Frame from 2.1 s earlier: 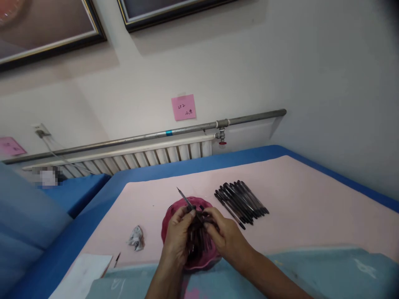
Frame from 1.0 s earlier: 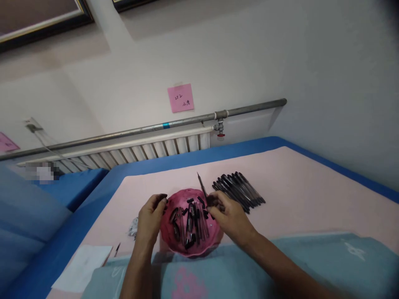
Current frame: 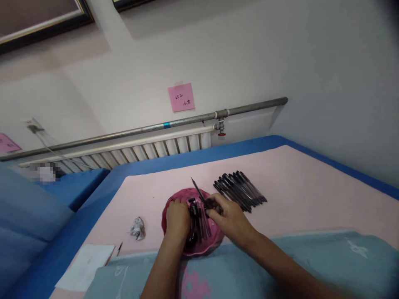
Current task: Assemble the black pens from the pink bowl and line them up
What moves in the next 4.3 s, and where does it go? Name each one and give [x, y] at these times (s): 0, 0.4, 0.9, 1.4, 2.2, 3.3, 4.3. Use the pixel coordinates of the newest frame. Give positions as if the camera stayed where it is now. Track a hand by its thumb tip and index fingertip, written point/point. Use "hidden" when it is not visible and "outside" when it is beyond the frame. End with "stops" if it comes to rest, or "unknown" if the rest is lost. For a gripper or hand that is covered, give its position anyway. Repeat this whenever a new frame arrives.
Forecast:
black pen: [200, 194] [195, 205] [191, 209] [193, 208] [197, 199] [192, 211] [192, 211]
black rubber pen grip: hidden [174, 202] [176, 200] [183, 202] [190, 193] hidden hidden
left hand: [186, 207]/[187, 205] [172, 196]/[172, 194] [175, 196]/[173, 195] [182, 198]/[180, 199] [187, 206]/[193, 207] [176, 198]/[173, 195] [178, 198]/[173, 194]
right hand: [210, 209]/[205, 205] [208, 216]/[199, 215] [209, 219]/[199, 220] [207, 219]/[201, 221] [210, 211]/[203, 210] [210, 223]/[199, 223] [207, 221]/[200, 221]

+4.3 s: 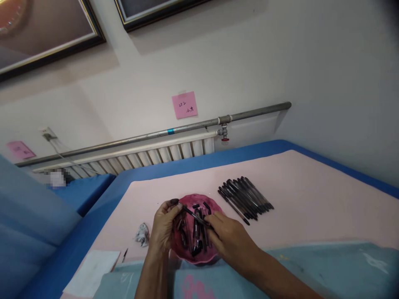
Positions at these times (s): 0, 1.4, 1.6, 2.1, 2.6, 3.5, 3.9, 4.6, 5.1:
left hand: [183, 204]/[177, 200] [183, 202]/[183, 205] [183, 203]/[184, 202] [186, 205]/[184, 208] [181, 216]/[183, 213] [184, 202]/[182, 209] [183, 205]/[180, 210] [168, 202]/[169, 200] [171, 202]/[171, 200]

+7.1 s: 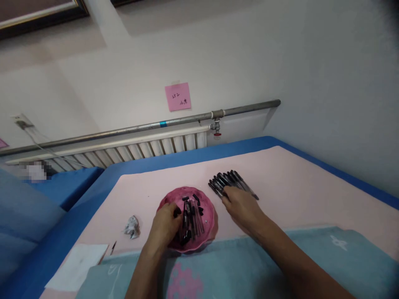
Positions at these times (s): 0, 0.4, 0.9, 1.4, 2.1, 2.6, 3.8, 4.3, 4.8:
clear pen barrel: hidden hidden hidden [194, 206] [187, 211] [187, 211] [190, 204] [188, 211] [190, 208]
thin ink refill: hidden hidden hidden [160, 193] [158, 192] [157, 191] [176, 181] [175, 192] hidden
left hand: [179, 214]/[180, 215] [182, 220]/[180, 218] [181, 216]/[182, 217] [172, 200]/[170, 196] [170, 195]/[168, 194] [171, 195]/[167, 195] [170, 196]/[173, 193] [170, 196]/[162, 178] [169, 196]/[170, 189]
right hand: [225, 195]/[225, 198] [202, 218]/[199, 221] [196, 217]/[193, 217] [206, 214]/[198, 214] [204, 220]/[193, 218] [204, 220]/[193, 220] [200, 216]/[193, 215] [203, 220]/[194, 220] [204, 217]/[196, 218]

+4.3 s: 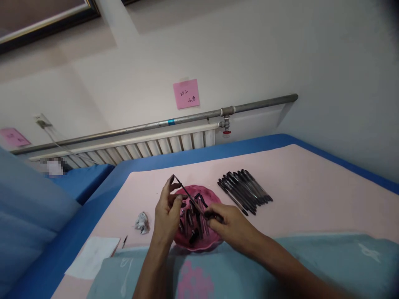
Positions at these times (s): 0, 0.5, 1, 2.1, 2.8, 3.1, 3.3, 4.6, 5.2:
clear pen barrel: [199, 210] [200, 207] [204, 200] [197, 210] [203, 206] [204, 206] [203, 206] [197, 212] [197, 211]
left hand: [180, 194]/[172, 176] [179, 194]/[180, 188] [190, 233]/[196, 229] [191, 201]/[189, 199] [188, 229]/[197, 226] unknown
right hand: [214, 220]/[204, 220] [215, 217]/[206, 218] [215, 210]/[209, 211] [214, 222]/[204, 224] [215, 214]/[209, 217] [215, 214]/[208, 216] [215, 216]/[208, 219] [212, 223]/[206, 226] [212, 222]/[205, 224]

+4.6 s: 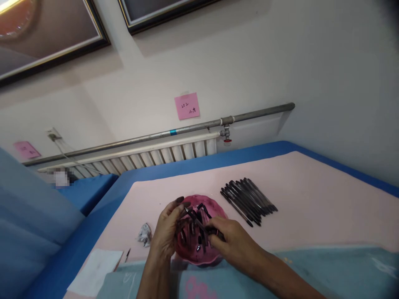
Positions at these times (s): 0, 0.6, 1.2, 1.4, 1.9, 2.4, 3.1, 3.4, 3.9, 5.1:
clear pen barrel: [199, 223] [200, 222] [200, 222] [200, 218] [185, 208] [180, 207] [181, 207] [181, 206] [187, 207] [187, 209]
left hand: [186, 204]/[184, 200] [190, 207]/[188, 206] [190, 207]/[187, 209] [194, 207]/[194, 207] [185, 206]/[184, 206] [181, 204]/[181, 208] [183, 207]/[181, 206] [186, 205]/[182, 205] [192, 206]/[187, 206] [193, 209]/[190, 207]
right hand: [215, 234]/[209, 238] [215, 233]/[208, 236] [215, 234]/[208, 237] [214, 232]/[206, 232] [219, 214]/[215, 214] [203, 209]/[204, 215] [208, 213]/[204, 217] [206, 207]/[205, 205] [209, 207]/[208, 206] [208, 219]/[206, 218]

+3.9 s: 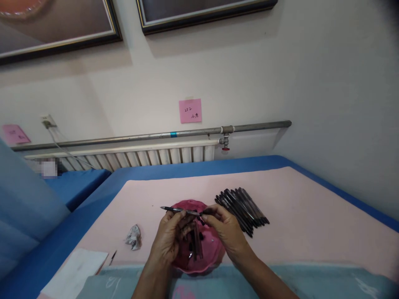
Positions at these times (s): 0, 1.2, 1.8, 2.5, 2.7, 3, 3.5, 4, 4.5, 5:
clear pen barrel: [182, 211] [182, 213] [190, 208] [202, 203] [200, 207] [201, 208] [194, 209] [194, 210] [189, 213] [202, 208]
clear pen cap with black clip: hidden hidden hidden hidden hidden hidden [161, 204] [164, 205] [171, 207] [191, 197]
left hand: [187, 210]/[182, 210] [188, 214]/[184, 212] [191, 213]/[189, 210] [172, 228]/[173, 225] [177, 237]/[180, 234] [178, 235]/[178, 228] [164, 206]/[161, 207] [166, 207]/[164, 207] [176, 209]/[174, 209] [188, 214]/[186, 211]
right hand: [204, 214]/[204, 212] [202, 225]/[200, 225] [210, 217]/[209, 224] [222, 209]/[220, 209] [219, 210]/[218, 210] [218, 210]/[217, 210] [217, 211]/[216, 210] [218, 211]/[216, 210] [209, 220]/[206, 222] [220, 221]/[215, 223]

